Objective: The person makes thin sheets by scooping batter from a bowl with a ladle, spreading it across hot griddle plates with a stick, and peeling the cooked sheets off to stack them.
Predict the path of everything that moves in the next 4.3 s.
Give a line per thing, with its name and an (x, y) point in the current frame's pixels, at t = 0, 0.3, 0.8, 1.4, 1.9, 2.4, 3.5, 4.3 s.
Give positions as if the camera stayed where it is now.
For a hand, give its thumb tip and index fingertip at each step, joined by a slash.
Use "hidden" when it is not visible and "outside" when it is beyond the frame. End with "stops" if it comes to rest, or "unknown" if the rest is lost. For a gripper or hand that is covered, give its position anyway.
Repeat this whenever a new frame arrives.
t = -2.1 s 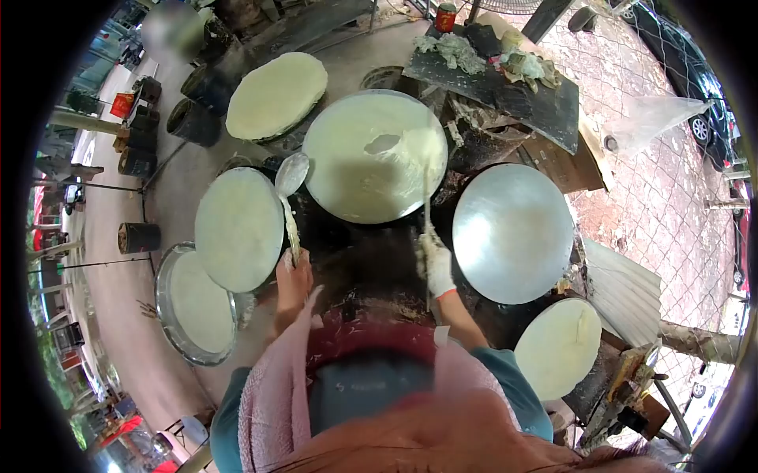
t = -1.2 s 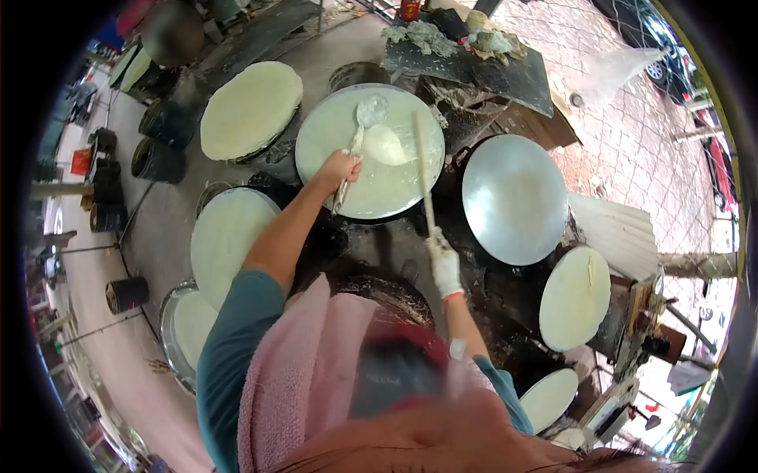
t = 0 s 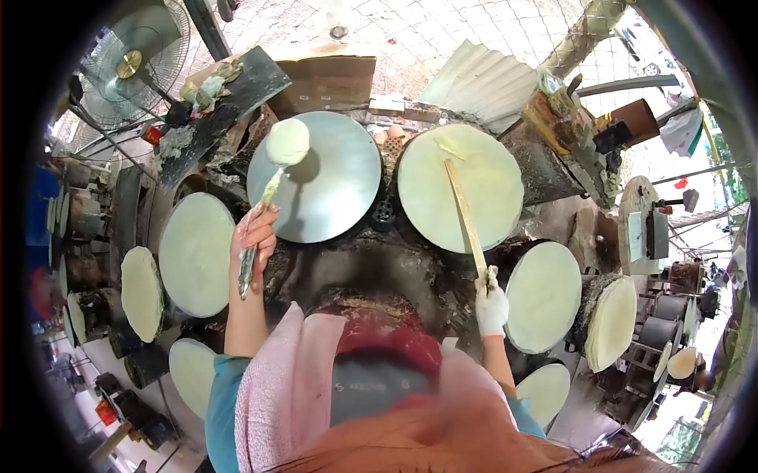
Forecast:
metal ladle: (276, 175) (320, 138) (321, 135) (233, 154) (221, 180) (220, 189) (226, 222) (256, 233)
wooden spreading stick: (467, 222) (507, 151) (359, 152) (338, 143) (302, 139) (302, 147) (296, 169) (312, 201)
left hand: (256, 206)/(270, 209) (311, 160)/(325, 170) (311, 172)/(303, 166) (237, 194)/(235, 195) (232, 222)/(232, 225) (236, 227)/(236, 233) (252, 254)/(254, 260) (257, 278)/(253, 275)
right hand: (480, 282)/(491, 269) (507, 184)/(509, 180) (361, 209)/(377, 199) (332, 195)/(347, 189) (305, 172)/(315, 174) (327, 185)/(333, 184) (346, 170)/(345, 170) (364, 193)/(365, 201)

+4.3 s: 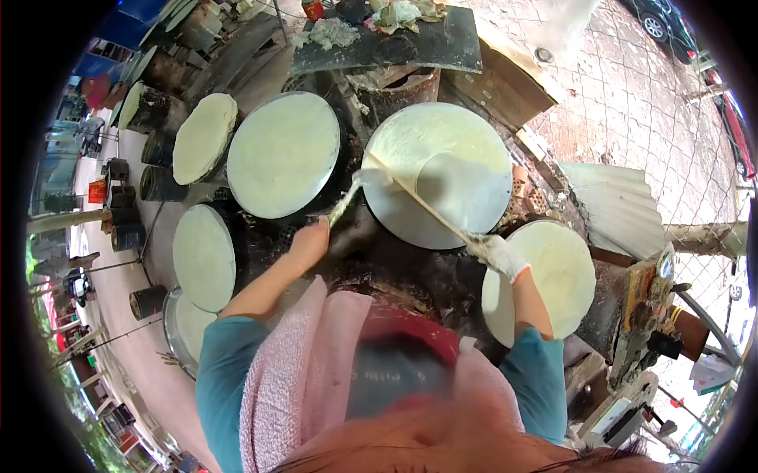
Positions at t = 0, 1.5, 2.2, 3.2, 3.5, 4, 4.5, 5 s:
metal ladle: (353, 192) (318, 202) (360, 216) (366, 201) (365, 209) (383, 194) (390, 179) (365, 170)
wooden spreading stick: (423, 203) (391, 211) (470, 201) (463, 222) (454, 223) (462, 213) (413, 212) (426, 217)
left hand: (324, 232)/(322, 225) (303, 259)/(304, 256) (344, 279)/(345, 275) (347, 265)/(345, 261) (352, 271)/(350, 271) (369, 244)/(365, 250) (385, 202)/(381, 209) (332, 177)/(334, 186)
right hand: (471, 238)/(465, 243) (398, 265)/(405, 268) (468, 256)/(466, 262) (455, 283)/(454, 278) (452, 281)/(450, 279) (463, 275)/(463, 266) (383, 272)/(386, 266) (394, 271)/(399, 264)

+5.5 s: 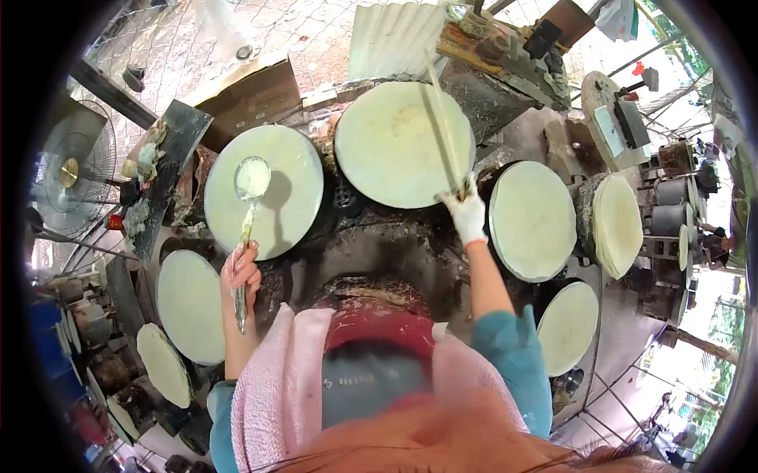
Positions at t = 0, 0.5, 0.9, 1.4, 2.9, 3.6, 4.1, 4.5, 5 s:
metal ladle: (250, 209) (303, 178) (363, 143) (485, 178) (576, 297) (484, 291) (487, 337) (479, 322) (431, 250)
wooden spreading stick: (445, 128) (453, 56) (606, 187) (598, 233) (616, 346) (692, 225) (606, 209) (609, 200) (385, 270)
thin round cooked sheet: (404, 144) (413, 140) (521, 160) (536, 223) (562, 330) (693, 272) (623, 224) stops
left hand: (236, 247)/(249, 246) (282, 218)/(300, 217) (337, 171)/(351, 177) (459, 196)/(474, 205) (559, 314)/(563, 320) (471, 317)/(482, 316) (477, 366)/(488, 361) (468, 355)/(480, 351) (412, 287)/(429, 296)
right hand: (443, 194)/(470, 178) (463, 127)/(468, 115) (576, 197)/(586, 192) (568, 267)/(582, 274) (584, 365)/(586, 365) (686, 254)/(689, 249) (620, 233)/(621, 225) (615, 233)/(624, 225) (449, 304)/(440, 264)

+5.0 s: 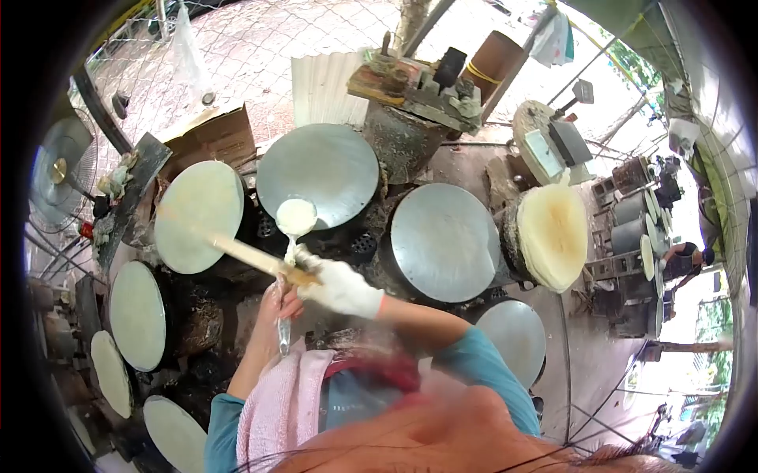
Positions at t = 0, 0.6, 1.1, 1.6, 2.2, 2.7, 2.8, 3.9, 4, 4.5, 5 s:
metal ladle: (291, 244) (254, 218) (259, 188) (294, 164) (249, 187) (226, 184) (218, 184) (177, 227) (177, 234) (230, 234) (374, 251)
wooden spreading stick: (243, 251) (268, 256) (261, 228) (283, 206) (235, 231) (225, 229) (223, 226) (184, 269) (182, 277) (224, 283) (350, 314)
dark wiping rag: (381, 67) (381, 67) (382, 217) (507, 230) (429, 292) (398, 165) (378, 144) (376, 200) (341, 225) (427, 295) (542, 300)
left hand: (274, 276)/(293, 289) (247, 251)/(264, 249) (244, 217)/(258, 217) (269, 188)/(283, 192) (222, 208)/(234, 215) (205, 212)/(221, 212) (202, 214)/(217, 211) (166, 257)/(178, 255) (164, 264)/(176, 263) (205, 262)/(221, 267) (343, 280)/(358, 290)
right hand: (300, 289)/(298, 255) (385, 76)/(406, 56) (385, 214)/(374, 190) (499, 219)/(516, 217) (418, 285)/(444, 281) (379, 155)/(402, 142) (365, 131)/(385, 118) (354, 198)/(374, 178) (319, 227)/(332, 203) (410, 294)/(432, 276) (539, 301)/(557, 295)

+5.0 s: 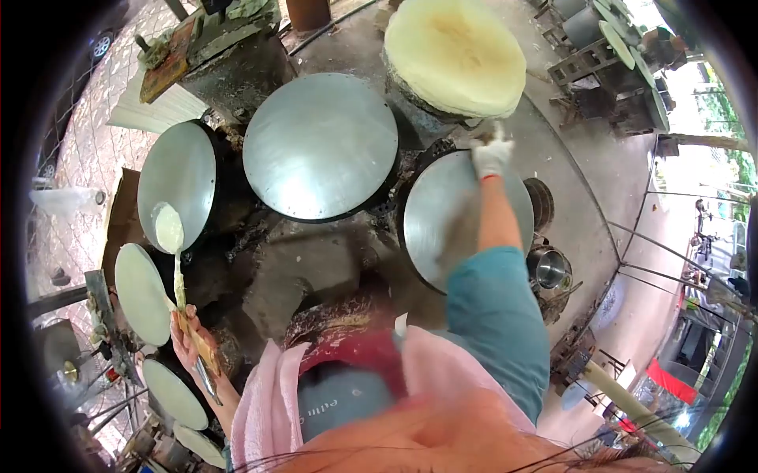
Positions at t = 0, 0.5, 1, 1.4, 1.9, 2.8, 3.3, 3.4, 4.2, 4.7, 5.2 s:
metal ladle: (178, 265) (179, 256) (143, 299) (135, 326) (173, 395) outside (347, 466) (353, 459) outside outside (297, 465)
wooden spreading stick: (195, 336) (183, 319) (168, 343) (158, 350) (196, 394) outside (309, 454) (318, 453) outside (290, 447) (335, 366)
dark wiping rag: (488, 135) (518, 288) (408, 259) (233, 103) (175, 45) hidden hidden hidden hidden hidden (165, 53)
left hand: (170, 316)/(186, 312) (166, 300)/(179, 298) (144, 335)/(154, 332) (147, 356)/(148, 352) (195, 414)/(195, 411) outside/(361, 467) (359, 466)/(363, 463) (367, 458)/(372, 456) outside outside outside/(320, 471)
right hand: (477, 141)/(500, 122) (510, 283)/(536, 286) (375, 269)/(414, 263) (186, 139)/(185, 87) (145, 74)/(151, 52) (315, 461)/(307, 461) (335, 445)/(325, 440) (340, 442)/(328, 437) (377, 462)/(365, 467) (337, 433)/(326, 428) (394, 392)/(396, 380)

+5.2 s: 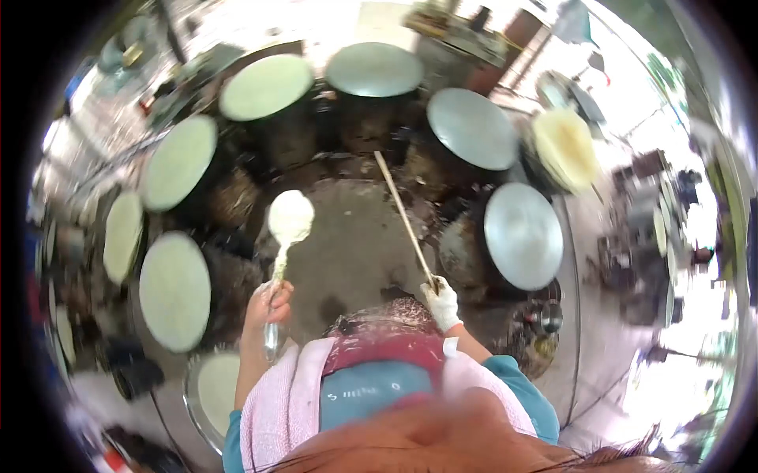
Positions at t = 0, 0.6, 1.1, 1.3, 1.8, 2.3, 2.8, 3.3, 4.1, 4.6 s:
metal ladle: (283, 251) (519, 121) (493, 105) (485, 78) (478, 60) (481, 61) (461, 37) (420, 65) (434, 77) (440, 104)
wooden spreading stick: (405, 221) (535, 169) (509, 141) (508, 139) (501, 122) (497, 120) (501, 126) (483, 117) (479, 123) (476, 129)
left hand: (275, 281)/(288, 289) (515, 129)/(514, 137) (482, 116)/(477, 114) (471, 91)/(467, 88) (464, 74)/(461, 74) (468, 70)/(463, 71) (462, 60)/(461, 62) (417, 81)/(415, 84) (426, 90)/(419, 90) (420, 109)/(414, 107)
right hand: (424, 287)/(431, 280) (520, 210)/(528, 208) (491, 158)/(492, 160) (492, 153)/(499, 161) (489, 138)/(488, 140) (503, 149)/(503, 149) (509, 146)/(506, 148) (506, 146)/(500, 148) (515, 150)/(509, 149) (508, 159)/(503, 160)

